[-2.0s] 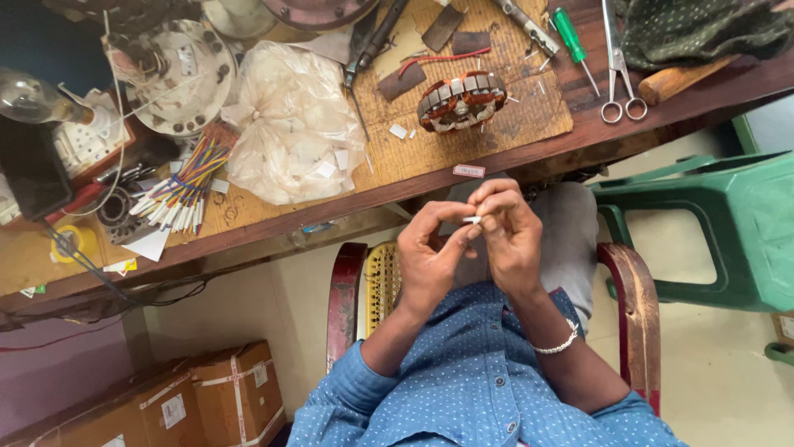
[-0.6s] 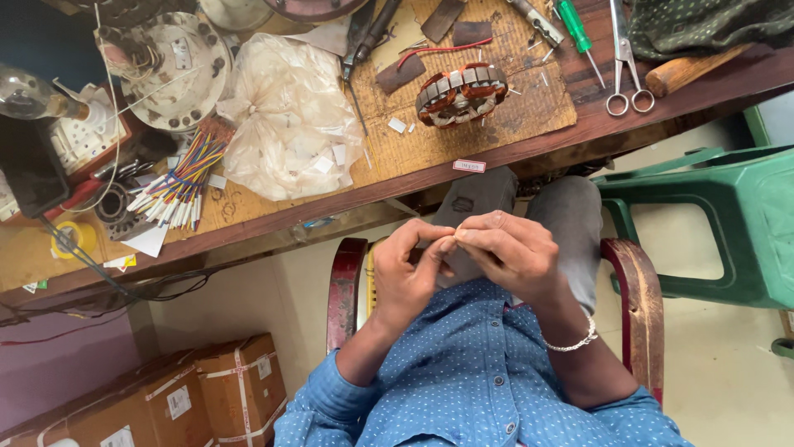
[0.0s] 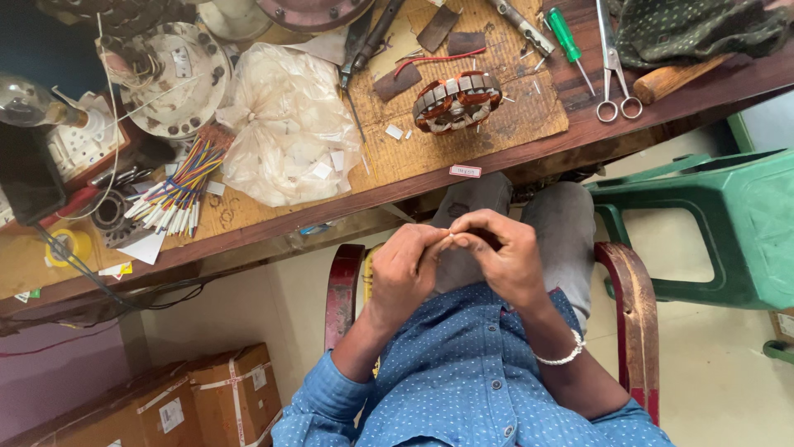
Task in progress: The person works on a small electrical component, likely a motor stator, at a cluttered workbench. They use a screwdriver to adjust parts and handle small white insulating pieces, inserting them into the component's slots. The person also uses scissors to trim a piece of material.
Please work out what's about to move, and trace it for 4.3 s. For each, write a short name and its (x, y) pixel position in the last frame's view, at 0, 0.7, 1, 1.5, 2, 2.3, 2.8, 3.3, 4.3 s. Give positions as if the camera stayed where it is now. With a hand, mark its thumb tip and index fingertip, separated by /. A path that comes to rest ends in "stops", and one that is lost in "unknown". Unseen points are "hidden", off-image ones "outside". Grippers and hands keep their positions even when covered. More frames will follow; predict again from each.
small white insulating piece: (450, 233) (468, 238) (472, 251) (458, 245) (522, 96) (474, 88) (473, 92) (473, 96) (479, 101)
left hand: (443, 240)/(442, 231) (463, 254)/(463, 226) (467, 257)/(466, 239) (454, 252)/(443, 244) (473, 156)/(464, 93) (466, 112)/(466, 55) (467, 104)/(470, 58) (466, 105)/(474, 65) (463, 104)/(468, 65)
right hand: (455, 237)/(454, 227) (480, 235)/(482, 231) (481, 248)/(481, 244) (465, 244)/(465, 242) (529, 97)/(538, 92) (477, 87)/(485, 82) (480, 88)/(486, 83) (493, 95)/(488, 96) (483, 92)/(484, 93)

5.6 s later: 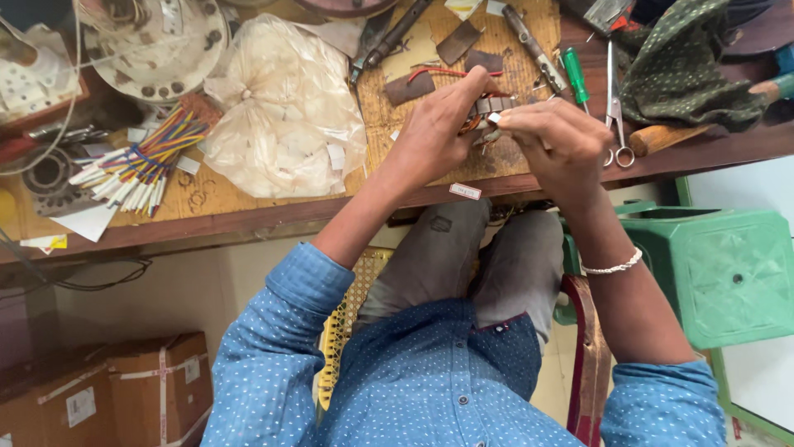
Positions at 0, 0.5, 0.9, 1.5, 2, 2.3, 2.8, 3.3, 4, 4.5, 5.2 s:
copper-wound motor stator: (486, 114) (488, 114) (494, 113) (492, 110) (487, 114) (486, 117) (485, 119) (489, 134) (490, 141) (483, 148) (474, 146)
small white insulating piece: (494, 118) (493, 120) (498, 117) (494, 115) (485, 120) (482, 125) (485, 124) (488, 140) (470, 151) (468, 160) (467, 159)
left hand: (484, 131)/(488, 87) (479, 126)/(493, 78) (466, 124)/(494, 65) (465, 127)/(491, 85) (467, 130)/(483, 73) (469, 131)/(490, 97) (474, 134)/(487, 95) (473, 149)/(502, 113) (460, 153)/(485, 108) (478, 171)/(501, 87) (478, 178)/(501, 92)
right hand: (504, 122)/(506, 118) (508, 124)/(502, 121) (512, 129)/(502, 120) (502, 126)/(494, 115) (505, 130)/(491, 119) (497, 136)/(487, 125) (489, 128)/(503, 119) (496, 146)/(508, 136) (492, 159)/(499, 111) (481, 167)/(483, 116) (474, 166)/(481, 121)

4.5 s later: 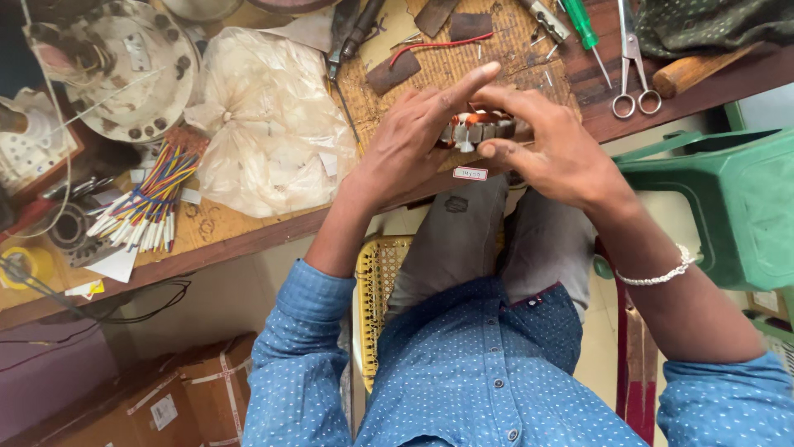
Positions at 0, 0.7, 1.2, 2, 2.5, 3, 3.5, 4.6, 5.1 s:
copper-wound motor stator: (478, 129) (469, 131) (475, 115) (465, 109) (462, 109) (466, 110) (474, 113) (481, 105) (486, 112)
small white insulating piece: (465, 144) (463, 144) (474, 124) (459, 119) (461, 120) (463, 119) hidden hidden hidden
left hand: (479, 153)/(487, 61) (479, 160)/(486, 66) (481, 162)/(483, 50) (470, 130)/(465, 84) (473, 132)/(468, 87) (477, 130)/(474, 81) (475, 129)/(475, 87) (477, 128)/(483, 77) (489, 139)/(488, 82)
right hand: (480, 149)/(477, 92) (473, 150)/(472, 99) (482, 132)/(485, 67) (483, 121)/(478, 61) (484, 123)/(478, 65) (485, 122)/(479, 65) (490, 129)/(483, 65) (509, 112)/(497, 70) (577, 32)/(596, 11)

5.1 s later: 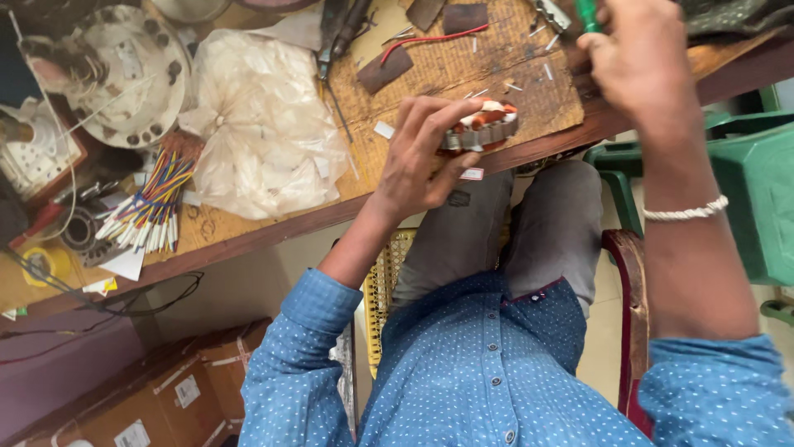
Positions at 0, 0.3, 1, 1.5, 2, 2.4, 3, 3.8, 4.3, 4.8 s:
copper-wound motor stator: (474, 128) (478, 131) (472, 133) (468, 133) (455, 137) (454, 128) (452, 117) (452, 126) (453, 136) (456, 130)
green-handled screwdriver: (591, 22) (657, 119) (567, 215) (534, 228) (522, 193) (616, 207) (595, 42) stops
left hand: (478, 154)/(474, 100) (485, 164)/(489, 119) (493, 168)/(488, 117) (492, 168)/(480, 118) (487, 164)/(473, 123) (473, 157)/(455, 112) (439, 136)/(441, 93) (457, 148)/(417, 94) (458, 159)/(436, 126) (457, 153)/(441, 116)
right hand: (570, 37)/(590, 16) (611, 146)/(599, 125) (515, 181)/(544, 174) (494, 169)/(500, 177) (487, 165)/(492, 166) (549, 180)/(578, 162) (531, 94)/(545, 60) (472, 138)/(468, 89) (472, 145)/(466, 95) (472, 141)/(469, 89)

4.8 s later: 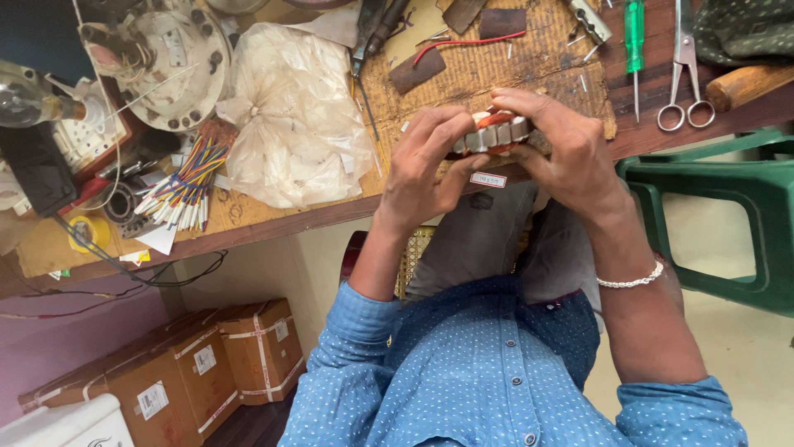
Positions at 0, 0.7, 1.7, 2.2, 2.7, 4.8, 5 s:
copper-wound motor stator: (486, 134) (482, 141) (486, 130) (506, 124) (501, 118) (512, 100) (508, 102)
left hand: (485, 157)/(473, 120) (477, 163)/(463, 136) (502, 142)/(487, 107) (314, 202)/(313, 186) (72, 126)/(48, 133) unknown
right hand: (501, 145)/(503, 94) (505, 156)/(498, 108) (498, 135)/(502, 84) (515, 131)/(520, 90) (516, 133)/(517, 108) (534, 110)/(531, 99) (535, 110)/(528, 101)

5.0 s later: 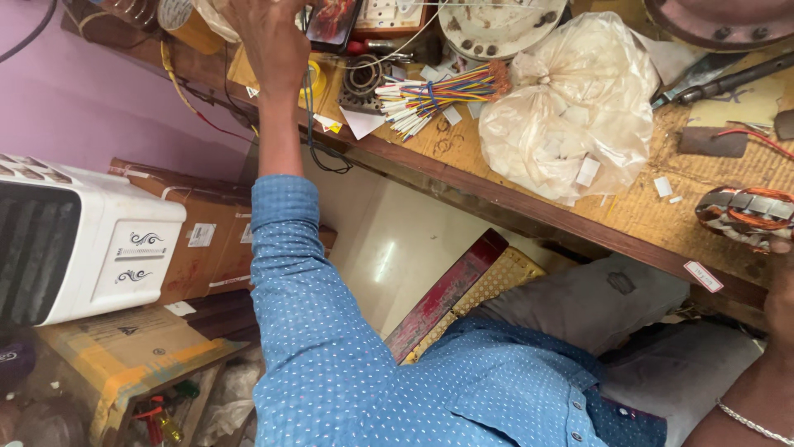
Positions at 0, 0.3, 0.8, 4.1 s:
copper-wound motor stator: (752, 217) (752, 217) (758, 213) outside
left hand: (282, 19)/outside (284, 26)/outside (301, 36)/(325, 12) outside
right hand: (778, 242)/(771, 230) (780, 237)/(769, 231) (778, 242)/(771, 232) (776, 271)/outside

